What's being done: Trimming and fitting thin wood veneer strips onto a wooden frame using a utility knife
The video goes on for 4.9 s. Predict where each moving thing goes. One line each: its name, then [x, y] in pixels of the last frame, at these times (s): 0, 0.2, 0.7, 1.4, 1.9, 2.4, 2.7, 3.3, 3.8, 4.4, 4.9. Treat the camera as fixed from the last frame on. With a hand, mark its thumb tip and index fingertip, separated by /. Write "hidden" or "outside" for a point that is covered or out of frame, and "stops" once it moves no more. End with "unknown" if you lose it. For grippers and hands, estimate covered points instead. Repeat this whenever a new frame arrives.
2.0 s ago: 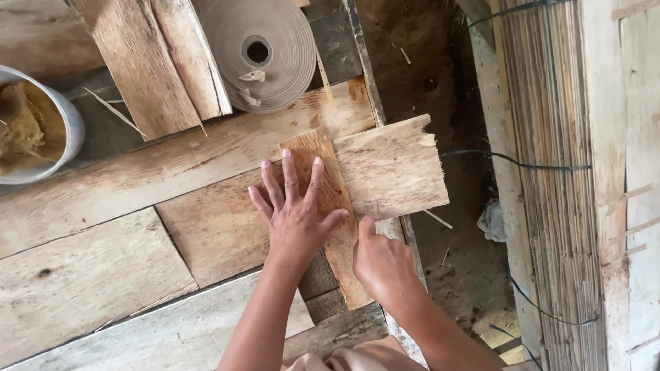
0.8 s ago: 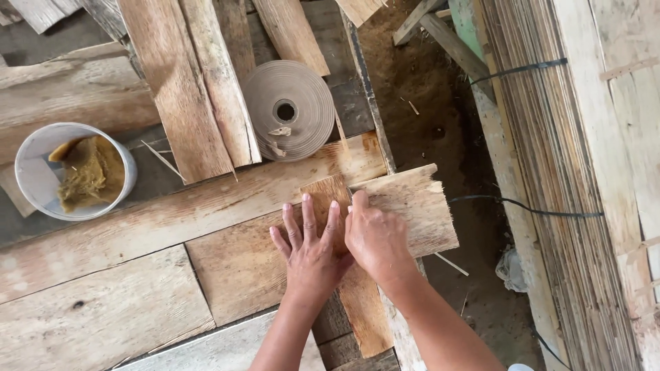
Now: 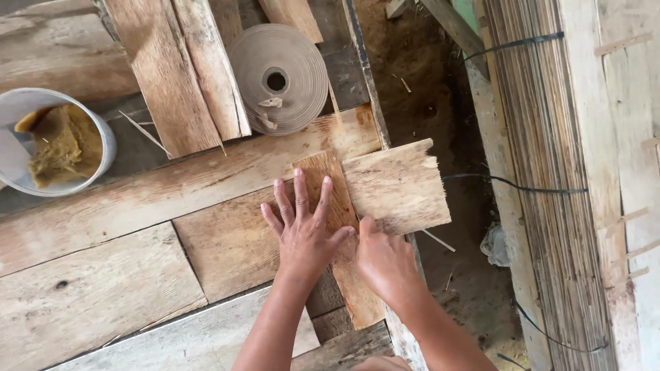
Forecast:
orange-brown wooden guide strip: [342, 232] [342, 226] [341, 224] [342, 240] [340, 238] [340, 220] [341, 221] [340, 221] [342, 227] [344, 239] [331, 195]
red utility knife: hidden hidden hidden [360, 209] hidden hidden hidden hidden [434, 245] [420, 270] [407, 306]
squarish tan veneer piece: [397, 189] [397, 189] [397, 189] [397, 189] [397, 189] [397, 189] [397, 189] [397, 189] [397, 189] [381, 210] [335, 257]
left hand: [351, 229]/[328, 180] [353, 231]/[326, 179] [352, 228]/[327, 176] [351, 235]/[330, 176] [351, 230]/[329, 175] [351, 228]/[327, 173] [352, 230]/[324, 172] [351, 229]/[324, 172] [349, 233]/[323, 174] [354, 232]/[324, 174] [319, 218]/[318, 194]
right hand: [359, 234]/[368, 240] [366, 240]/[373, 237] [370, 260]/[379, 254] [349, 186]/[356, 187] [351, 197]/[354, 196] [363, 234]/[370, 238] [368, 242]/[375, 236] [371, 259]/[379, 252] [423, 240]/[430, 222] [410, 263]/[410, 246] [385, 287]/[384, 263]

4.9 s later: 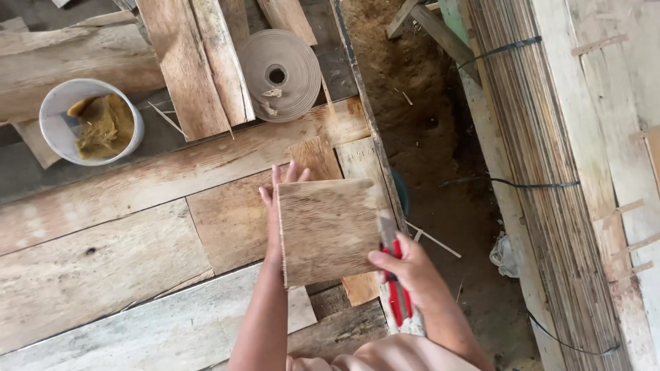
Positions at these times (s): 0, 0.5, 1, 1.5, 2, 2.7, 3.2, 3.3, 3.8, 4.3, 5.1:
orange-brown wooden guide strip: [322, 170] [323, 228] [329, 238] [264, 322] [282, 324] [301, 268] [279, 304] stops
red utility knife: [395, 276] [350, 256] [352, 260] [305, 320] [346, 260] [371, 342] outside [414, 344] [405, 270] [401, 261] [390, 251]
squarish tan veneer piece: [328, 231] [252, 303] [246, 317] [241, 332] [270, 294] [254, 336] [313, 360] [343, 329] [346, 257] [346, 247] [342, 247]
left hand: [311, 191]/[311, 172] [214, 293]/[195, 269] [280, 251]/[277, 231] [188, 277]/[177, 255] [228, 268]/[226, 256] [223, 353]/[215, 344] outside [306, 360]/[293, 344] [312, 296]/[301, 267] [323, 286]/[313, 257] [321, 287]/[316, 258]
right hand: [374, 257]/[374, 239] [323, 269]/[354, 236] [329, 280]/[357, 240] [280, 342]/[292, 286] [328, 267]/[340, 244] [340, 338]/[357, 331] [377, 358]/[378, 327] [387, 334]/[393, 309] [384, 261]/[387, 245] [381, 254]/[384, 240] [375, 255]/[381, 241]

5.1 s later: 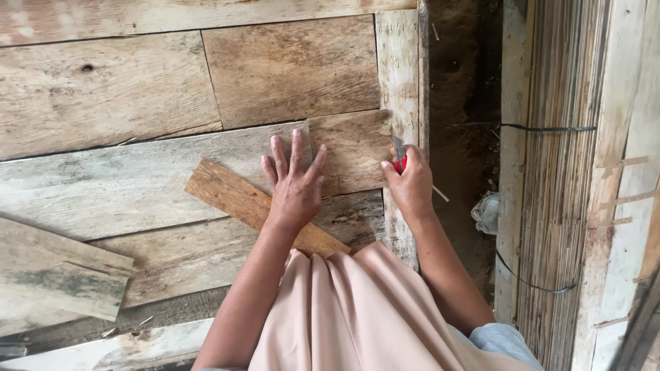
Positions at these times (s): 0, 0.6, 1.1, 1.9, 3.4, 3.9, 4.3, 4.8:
orange-brown wooden guide strip: [263, 208] [271, 223] [293, 175] [339, 155] [332, 146] [330, 147] [331, 147] [337, 158]
red utility knife: [400, 165] [347, 290] [355, 263] [368, 220] [372, 239] [371, 240] [373, 240] [392, 191]
squarish tan veneer piece: [351, 153] [343, 170] stops
left hand: [321, 181]/[324, 148] [260, 211]/[265, 185] [297, 217]/[303, 196] [351, 173]/[351, 142] [364, 185]/[349, 125] [363, 188]/[347, 127] [361, 187]/[347, 127] [353, 186]/[354, 126]
right hand: [383, 166]/[394, 153] [288, 287]/[290, 252] [320, 265]/[342, 230] [351, 225]/[377, 190] [352, 244]/[386, 217] [353, 244]/[387, 218] [354, 243]/[387, 217] [387, 164]/[393, 161]

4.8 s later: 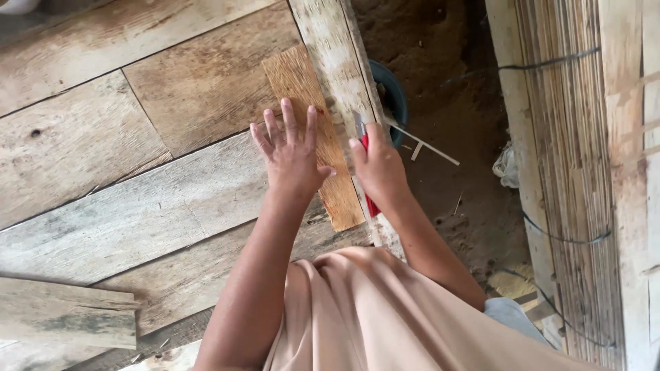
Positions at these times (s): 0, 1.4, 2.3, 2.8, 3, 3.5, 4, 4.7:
orange-brown wooden guide strip: [320, 139] [312, 128] [311, 136] [305, 136] [306, 137] [307, 136] [304, 132] [311, 136]
red utility knife: [366, 167] hidden [364, 189] [342, 151] [342, 152] [346, 175] [352, 194] [358, 184]
left hand: [327, 170]/[310, 107] [321, 161]/[306, 101] [320, 166]/[299, 106] [320, 170]/[300, 109] [319, 168]/[299, 110] [314, 171]/[301, 109] [316, 165]/[297, 105] [321, 168]/[301, 109]
right hand: [352, 140]/[361, 134] [339, 153]/[346, 152] [354, 168]/[366, 155] [321, 123]/[332, 121] [321, 124]/[331, 123] [326, 145]/[338, 147] [345, 183]/[354, 181] [343, 160]/[357, 160]

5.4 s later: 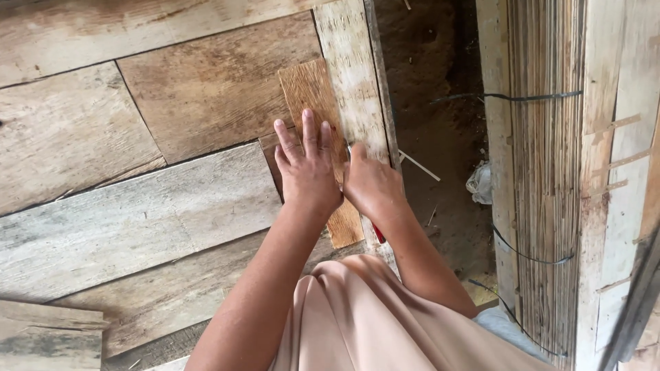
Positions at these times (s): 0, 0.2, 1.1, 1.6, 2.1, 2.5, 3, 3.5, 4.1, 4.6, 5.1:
red utility knife: [366, 198] [367, 215] [367, 222] [365, 218] [370, 222] [363, 214] [364, 221] [362, 223] [362, 212] [362, 202] [367, 194]
left hand: [332, 188]/[322, 126] [336, 187]/[321, 126] [333, 188]/[322, 127] [340, 190]/[322, 126] [346, 188]/[320, 126] [338, 184]/[320, 124] [332, 184]/[321, 124] [333, 186]/[319, 125] [332, 182]/[317, 122] [337, 192]/[316, 128] [340, 192]/[319, 129]
right hand: [349, 167]/[357, 166] [354, 188]/[360, 189] [358, 197]/[366, 190] [356, 199]/[365, 193] [359, 201]/[367, 188] [357, 206]/[366, 200] [362, 217]/[365, 208] [358, 222]/[363, 213] [356, 231]/[362, 229] [350, 196]/[366, 185] [354, 185]/[366, 185]

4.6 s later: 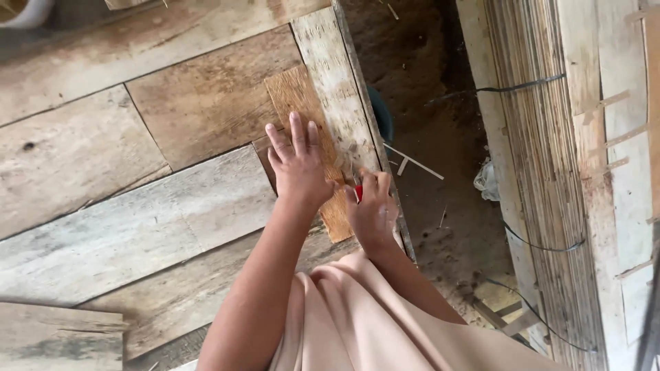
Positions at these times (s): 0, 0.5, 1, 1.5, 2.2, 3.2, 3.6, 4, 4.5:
orange-brown wooden guide strip: [316, 153] [321, 154] [321, 154] [320, 153] [324, 156] [256, 207] [256, 207] [268, 211] [271, 202]
red utility knife: [359, 193] [364, 185] [415, 164] [356, 154] [341, 212] [348, 196] [360, 190] [340, 256] [344, 240]
squarish tan veneer piece: [263, 149] [263, 149] [263, 149] [263, 149] [263, 149] [317, 167] [319, 173] stops
thin veneer sliver: [349, 170] [350, 177] [405, 156] hidden hidden hidden hidden hidden hidden
small rectangular veneer scrap: hidden hidden hidden hidden hidden hidden hidden [257, 314] [277, 314]
left hand: [334, 185]/[308, 123] [336, 184]/[310, 125] [334, 183]/[312, 123] [334, 180]/[311, 122] [298, 174]/[316, 127] [314, 207]/[306, 167] [319, 214]/[309, 173] [294, 285]/[288, 261] [285, 323]/[286, 291]
right hand: [347, 188]/[361, 175] [350, 177]/[363, 177] [396, 164]/[415, 148] [351, 153]/[362, 144] [322, 221]/[353, 184] [342, 197]/[337, 166] [351, 193]/[351, 175] [310, 263]/[321, 235] [319, 238]/[325, 228]

